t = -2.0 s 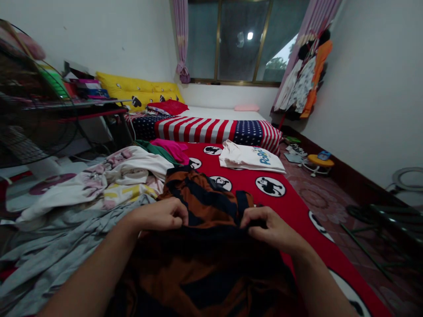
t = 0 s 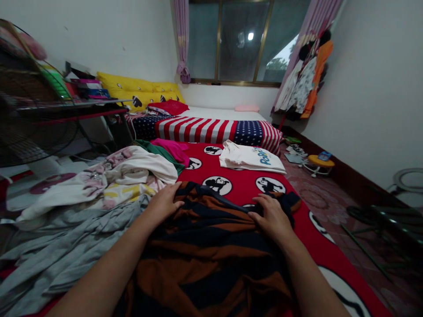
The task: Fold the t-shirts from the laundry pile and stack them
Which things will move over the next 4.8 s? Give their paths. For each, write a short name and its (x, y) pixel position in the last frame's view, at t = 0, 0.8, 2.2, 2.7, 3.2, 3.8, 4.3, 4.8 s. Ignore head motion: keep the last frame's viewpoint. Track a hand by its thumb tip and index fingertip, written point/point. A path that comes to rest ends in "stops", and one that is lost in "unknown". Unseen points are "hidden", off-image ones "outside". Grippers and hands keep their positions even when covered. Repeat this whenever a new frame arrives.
brown and navy striped t-shirt: (213, 254) (207, 255) (209, 255) (212, 242) (206, 224) (210, 214) (221, 201) (219, 144)
left hand: (183, 199)/(184, 183) (152, 168)/(156, 162) (165, 198)/(173, 196) (153, 176)/(156, 173) (194, 159)/(190, 138) outside/(183, 282) (134, 230)/(151, 218) (141, 109)/(146, 106)
right hand: (251, 211)/(252, 202) (257, 198)/(258, 199) (281, 200)/(279, 202) (303, 187)/(298, 183) (271, 175)/(274, 165) (309, 232)/(301, 225) (342, 232)/(333, 225) (315, 131)/(317, 128)

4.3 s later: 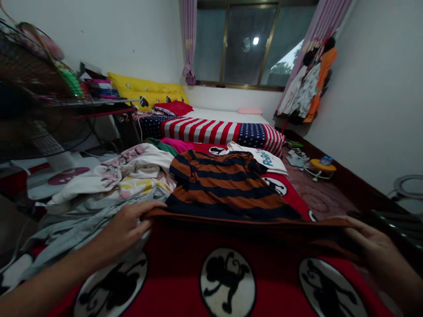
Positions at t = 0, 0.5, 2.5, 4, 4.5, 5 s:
brown and navy striped t-shirt: (228, 195) (228, 143) (239, 217) (236, 214) (232, 207) (231, 209)
left hand: (152, 217)/(165, 208) (161, 110)/(163, 107) (229, 200)/(232, 195) unknown
right hand: (338, 227)/(331, 221) (316, 134)/(318, 132) (307, 262)/(295, 252) (293, 173)/(295, 171) (261, 158)/(265, 155) (244, 169)/(246, 172)

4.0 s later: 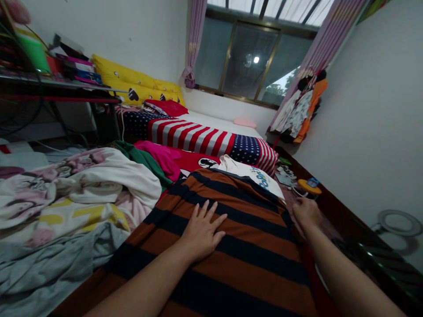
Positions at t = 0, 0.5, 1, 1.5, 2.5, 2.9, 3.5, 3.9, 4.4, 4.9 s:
brown and navy striped t-shirt: (221, 247) (218, 245) (217, 253) (217, 246) (225, 252) (221, 247) (216, 240) stops
right hand: (292, 204)/(293, 200) (257, 181)/(262, 177) (238, 197)/(240, 198) (238, 196)/(236, 197) (243, 195)/(236, 197) (243, 195)/(235, 197) (243, 195)/(232, 197) (241, 194)/(230, 197) stops

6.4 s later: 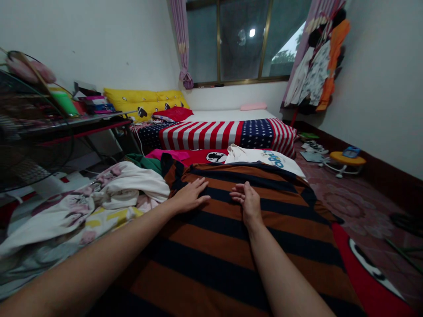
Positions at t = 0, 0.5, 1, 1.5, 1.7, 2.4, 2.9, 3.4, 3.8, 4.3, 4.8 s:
brown and navy striped t-shirt: (231, 233) (220, 259) (213, 262) (215, 243) (218, 238) (237, 246) (259, 241) (253, 236) (250, 237) (255, 237) (254, 233)
left hand: (207, 194)/(208, 181) (152, 231)/(159, 218) (102, 288)/(107, 282) outside/(99, 314) outside/(99, 316) outside/(217, 309) (231, 222)/(239, 208) (230, 216)/(223, 190) (228, 215)/(225, 205) (235, 285)/(232, 271) (245, 312)/(244, 299)
right hand: (246, 180)/(238, 186) (242, 180)/(237, 186) (227, 192)/(229, 191) (168, 176)/(171, 157) (166, 178)/(163, 167) (221, 161)/(220, 149) (236, 177)/(242, 170) (252, 180)/(256, 170) (251, 174)/(252, 168) (242, 197)/(241, 193) (250, 197)/(247, 197)

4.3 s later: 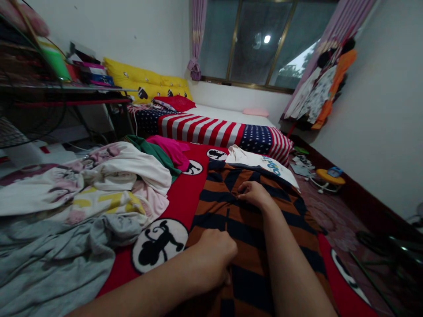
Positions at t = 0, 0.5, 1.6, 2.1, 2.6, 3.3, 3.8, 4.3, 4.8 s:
brown and navy striped t-shirt: (250, 238) (250, 234) (240, 219) (239, 219) (243, 217) (248, 221) (247, 225) (245, 228) (241, 268)
left hand: (229, 283)/(225, 268) (239, 309)/(239, 298) (230, 217)/(224, 196) stops
right hand: (239, 198)/(239, 194) (247, 199)/(245, 198) (211, 160)/(211, 158) (217, 154)/(216, 156) (225, 155)/(225, 155) (240, 166)/(244, 168) (253, 177)/(257, 180) (246, 186)/(248, 175) (233, 219)/(236, 199)

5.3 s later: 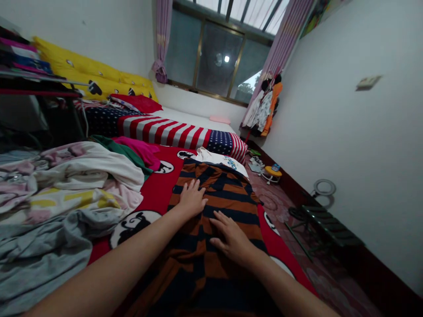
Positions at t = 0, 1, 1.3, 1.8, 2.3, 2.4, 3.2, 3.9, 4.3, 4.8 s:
brown and navy striped t-shirt: (218, 231) (219, 222) (216, 229) (216, 247) (216, 245) (217, 245) (200, 224) (203, 211) stops
left hand: (205, 201)/(203, 190) (212, 199)/(208, 186) (203, 189)/(199, 176) (205, 193)/(205, 189) (206, 189)/(206, 188) (205, 183)/(205, 182) (189, 177)/(188, 169) (188, 181)/(186, 170) (189, 183)/(188, 168) (188, 181)/(190, 168)
right hand: (213, 239)/(209, 221) (251, 168)/(251, 173) (225, 180)/(223, 174) (282, 295)/(285, 291) (272, 278)/(274, 284) (267, 275)/(271, 282) unknown

